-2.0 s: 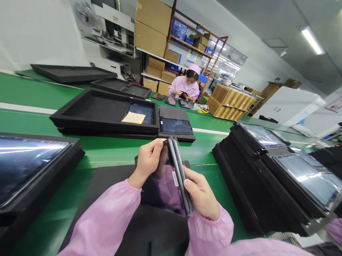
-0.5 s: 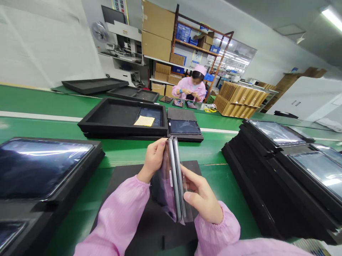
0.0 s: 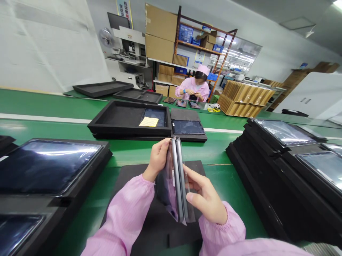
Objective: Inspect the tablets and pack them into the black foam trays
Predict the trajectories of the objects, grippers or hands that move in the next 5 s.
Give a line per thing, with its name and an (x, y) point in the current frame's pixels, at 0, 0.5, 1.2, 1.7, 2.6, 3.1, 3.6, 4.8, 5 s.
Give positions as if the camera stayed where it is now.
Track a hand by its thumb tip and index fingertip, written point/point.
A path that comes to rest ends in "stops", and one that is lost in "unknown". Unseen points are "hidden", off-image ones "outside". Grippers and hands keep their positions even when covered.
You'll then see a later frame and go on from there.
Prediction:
gray tablet in clear plastic sleeve: (172, 181) (171, 180) (173, 182) (172, 189) (173, 202) (168, 184) (169, 185) (171, 183) (175, 186)
gray tablet in clear plastic sleeve: (182, 179) (181, 177) (182, 181) (182, 187) (184, 199) (178, 182) (178, 182) (180, 181) (187, 182)
left hand: (169, 140)/(176, 145) (167, 139)/(175, 144) (168, 140)/(175, 146) (170, 142)/(182, 147) (168, 148)/(176, 163) (164, 139)/(172, 151) (165, 139)/(172, 151) (165, 140)/(170, 152) (170, 142)/(172, 154)
right hand: (184, 196)/(173, 163) (176, 221)/(172, 161) (176, 249)/(169, 162) (179, 218)/(181, 161) (178, 215)/(174, 163) (181, 192)/(172, 162) (181, 192)/(170, 163) (184, 186)/(168, 167) (188, 185)/(172, 168)

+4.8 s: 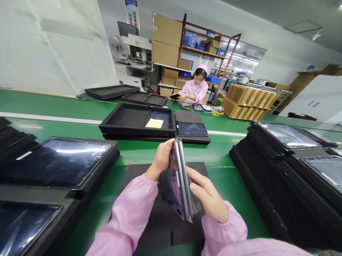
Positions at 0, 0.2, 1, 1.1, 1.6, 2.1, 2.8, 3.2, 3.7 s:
gray tablet in clear plastic sleeve: (176, 181) (180, 183) (164, 182) (160, 180) (162, 183) (164, 184) stops
gray tablet in clear plastic sleeve: (185, 178) (191, 180) (169, 180) (165, 179) (168, 179) (170, 180) (172, 178) stops
left hand: (171, 140)/(175, 151) (176, 142)/(177, 154) (155, 140)/(161, 147) (150, 138)/(159, 141) (151, 140)/(158, 142) (153, 139)/(159, 145) (151, 138)/(158, 145) (152, 138)/(158, 145) (152, 142)/(159, 145)
right hand: (189, 183)/(174, 165) (192, 182)/(177, 166) (168, 228)/(162, 186) (167, 228)/(157, 198) (174, 238)/(165, 207) (176, 247)/(166, 208) (182, 237)/(173, 214) (183, 236)/(174, 215) (177, 232)/(178, 216)

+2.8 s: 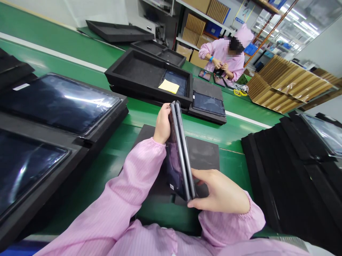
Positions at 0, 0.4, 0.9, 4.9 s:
gray tablet in clear plastic sleeve: (177, 154) (177, 155) (178, 154) (198, 196)
gray tablet in clear plastic sleeve: (186, 151) (186, 152) (187, 151) (208, 198)
right hand: (188, 206)/(181, 184) (189, 206)/(182, 186) (186, 203)/(186, 188) (209, 178)/(215, 139)

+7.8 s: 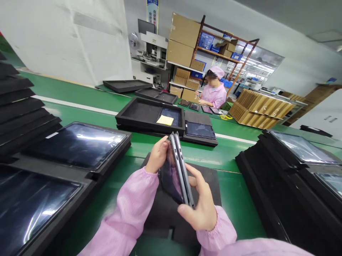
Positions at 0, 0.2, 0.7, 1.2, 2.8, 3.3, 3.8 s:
gray tablet in clear plastic sleeve: (174, 172) (177, 174) (179, 177) (180, 176) (166, 196) (146, 221) (130, 219)
gray tablet in clear plastic sleeve: (184, 170) (186, 172) (190, 174) (192, 174) (174, 193) (160, 214) (162, 200)
left hand: (167, 143)/(169, 148) (169, 144)/(170, 150) (175, 145)/(176, 149) (176, 145)/(176, 149) (144, 145)/(153, 154) (124, 150)/(148, 158) (137, 166)/(157, 176)
right hand: (176, 202)/(182, 165) (191, 189)/(184, 169) (198, 183)/(188, 171) (199, 184)/(189, 171) (176, 236)/(169, 205) (175, 205)/(175, 190) (178, 206)/(176, 196)

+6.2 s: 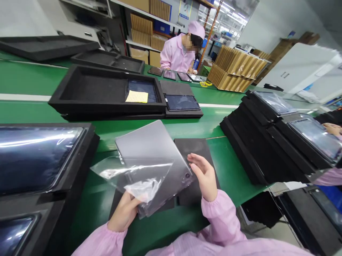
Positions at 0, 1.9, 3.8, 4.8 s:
gray tablet in clear plastic sleeve: (152, 199) (153, 173) (150, 175) hidden
gray tablet in clear plastic sleeve: (152, 158) (203, 154) stops
left hand: (146, 190)/(146, 180) (136, 199)/(141, 189) (132, 201)/(133, 197) unknown
right hand: (188, 165)/(187, 159) (182, 169)/(181, 171) (173, 172)/(171, 165) (183, 221)/(180, 222)

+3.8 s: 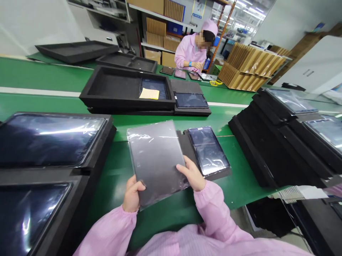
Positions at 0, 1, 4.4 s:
gray tablet in clear plastic sleeve: (158, 164) hidden (211, 147)
gray tablet in clear plastic sleeve: (208, 150) (208, 150) (222, 197)
black foam tray: (186, 149) (186, 149) (222, 175)
right hand: (179, 163)/(177, 157) (185, 210)/(183, 211) (246, 211)/(244, 209)

